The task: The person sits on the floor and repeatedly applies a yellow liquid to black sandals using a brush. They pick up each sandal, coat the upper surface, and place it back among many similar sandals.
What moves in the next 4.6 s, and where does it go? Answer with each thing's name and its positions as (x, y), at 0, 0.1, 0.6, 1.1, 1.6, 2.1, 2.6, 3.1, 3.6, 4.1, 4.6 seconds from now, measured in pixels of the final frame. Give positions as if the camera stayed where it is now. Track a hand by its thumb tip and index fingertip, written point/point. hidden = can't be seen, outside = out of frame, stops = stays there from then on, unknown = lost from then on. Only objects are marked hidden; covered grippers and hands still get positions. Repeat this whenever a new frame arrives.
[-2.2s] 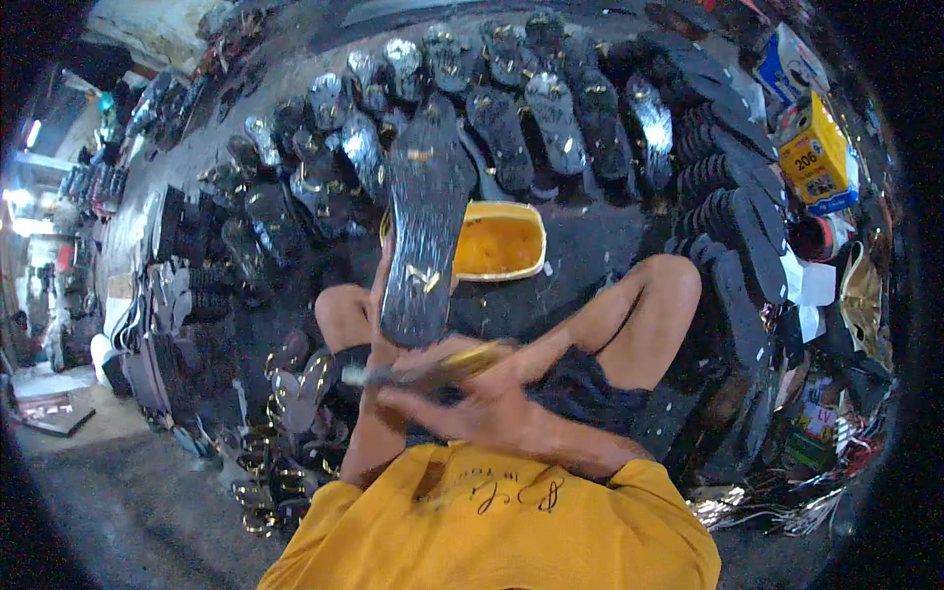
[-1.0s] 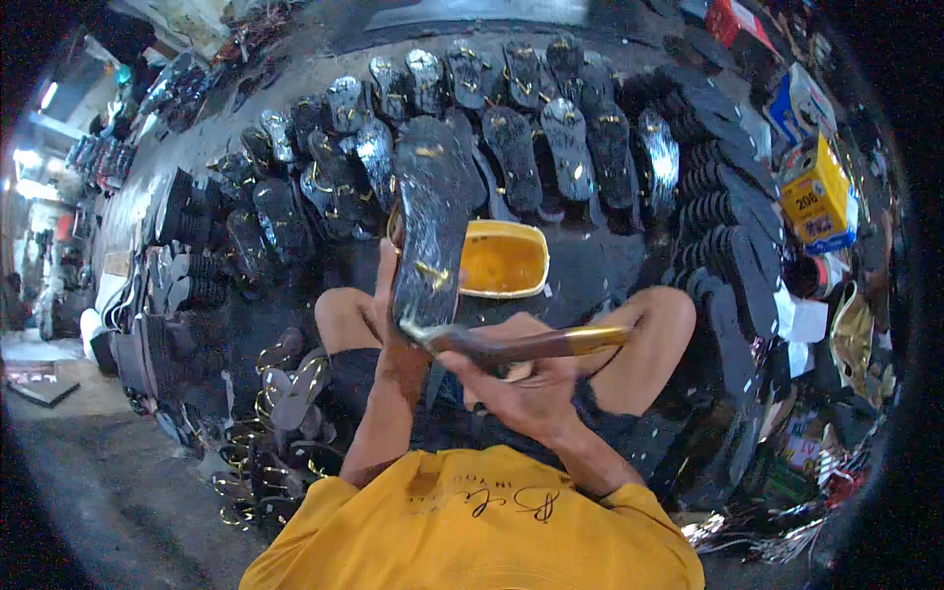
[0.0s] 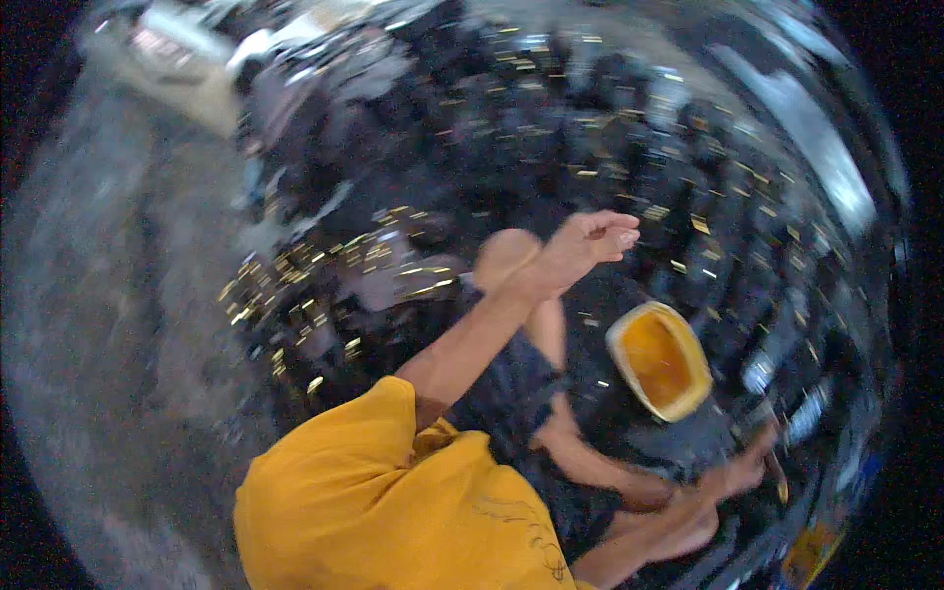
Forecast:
wooden-handled brush: (776, 457) (770, 451) (691, 364) (724, 434) (761, 408) (793, 391) (792, 375) (693, 416) (660, 457) (694, 429) (707, 454)
black sandal with gold straps: (711, 272) (713, 264) (718, 233) stops
black sandal with gold straps: hidden hidden (237, 300) (440, 248) (583, 322) (594, 361) (591, 371) (641, 334) (630, 293) (645, 305) (639, 320)
left hand: (613, 227)/(620, 223) (447, 190)/(451, 179) (253, 290)/(245, 299) (400, 290)/(408, 274) (535, 320)/(576, 335) (536, 355)/(579, 367) (530, 355)/(584, 363) (577, 328)/(624, 343) (611, 295)/(640, 286) (608, 302)/(645, 296) (608, 316)/(639, 311)
right hand: (757, 434)/(759, 437) (763, 444)/(769, 438) (687, 374)/(697, 370) (714, 423)/(716, 425) (728, 405)/(741, 391) (732, 360)/(747, 364) (719, 374)/(753, 364) (652, 417)/(672, 408) (605, 404)/(625, 394) (672, 394)/(693, 395) (642, 429)/(669, 414)

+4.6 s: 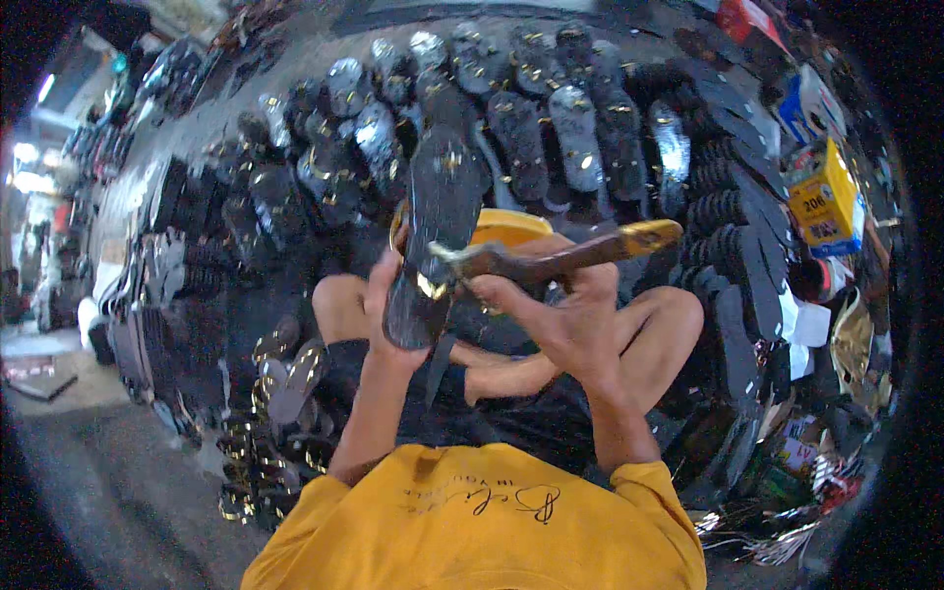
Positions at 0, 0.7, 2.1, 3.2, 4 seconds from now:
wooden-handled brush: (549, 260) (690, 217) (503, 251) (468, 249) (604, 159)
black sandal with gold straps: (435, 239) (461, 83) (500, 121) stops
black sandal with gold straps: hidden hidden (236, 503) (404, 298) (427, 302)
left hand: (397, 259)/(426, 233) (435, 106)/(444, 95) (233, 500)/(225, 508) (353, 321)/(397, 305) (361, 316)/(407, 295)
right hand: (464, 299)/(477, 270) (658, 194)/(664, 201) (515, 250)/(532, 241) (451, 266)/(466, 249) (513, 188)/(533, 172)

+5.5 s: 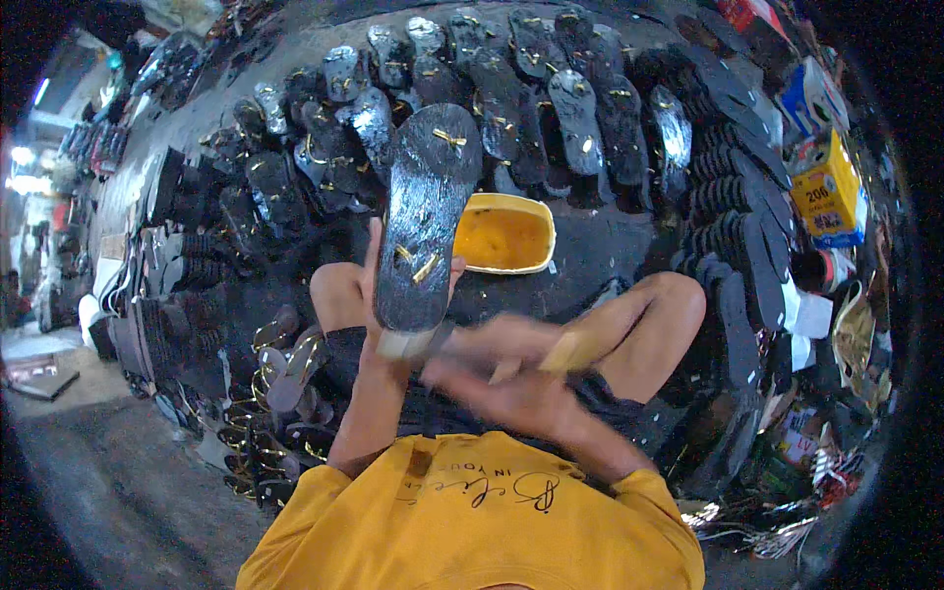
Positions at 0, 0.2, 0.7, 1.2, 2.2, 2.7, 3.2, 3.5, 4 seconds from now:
wooden-handled brush: (479, 348) (598, 134) (678, 190) (686, 183) (606, 219) (610, 215) (410, 247) (485, 287) (525, 212)
black sandal with gold straps: (425, 218) (474, 265) (543, 95) (546, 99) (553, 108) stops
black sandal with gold straps: hidden hidden hidden hidden (152, 461) (358, 336) (409, 296) (411, 298) (426, 270)
left hand: (382, 241)/(421, 222) (401, 264)/(451, 242) (528, 101)/(537, 97) (366, 294)/(374, 279) (178, 467)/(171, 472) (369, 373)/(363, 350) (357, 324)/(402, 304) (352, 328)/(401, 307) (402, 307)/(418, 283)
right hand: (444, 363)/(445, 331) (542, 161)/(563, 153) (658, 170)/(660, 181) (643, 181)/(658, 191) (594, 218)/(599, 217) (636, 195)/(622, 184) (412, 246)/(420, 219) (450, 264)/(466, 243) (468, 251)/(485, 225)

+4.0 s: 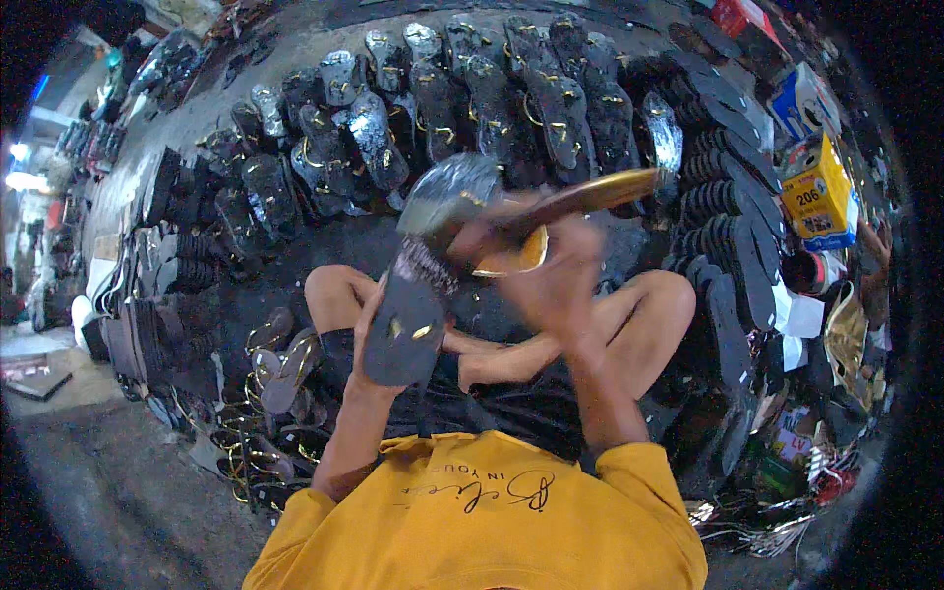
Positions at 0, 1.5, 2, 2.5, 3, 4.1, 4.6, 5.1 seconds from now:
wooden-handled brush: (531, 215) (464, 388) (506, 183) (736, 237) (699, 231) (549, 224) (627, 225) (455, 156)
black sandal with gold straps: (429, 270) (437, 212) (458, 248) (535, 39) hidden (603, 127) stops
black sandal with gold straps: hidden hidden hidden hidden hidden (176, 424) (364, 331) (426, 296)
left hand: (404, 305)/(420, 283) (386, 226)/(431, 207) (396, 256)/(447, 247) (486, 54)/(510, 54) (594, 190)/(596, 189) (180, 419)/(180, 424) (371, 369)/(370, 345) (381, 316)/(422, 294)
right hand: (474, 251)/(492, 226) (457, 368)/(448, 359) (467, 226)/(487, 202) (704, 203)/(707, 207) (670, 212)/(676, 229) (540, 224)/(548, 226) (618, 243)/(634, 220) (425, 197)/(450, 177)

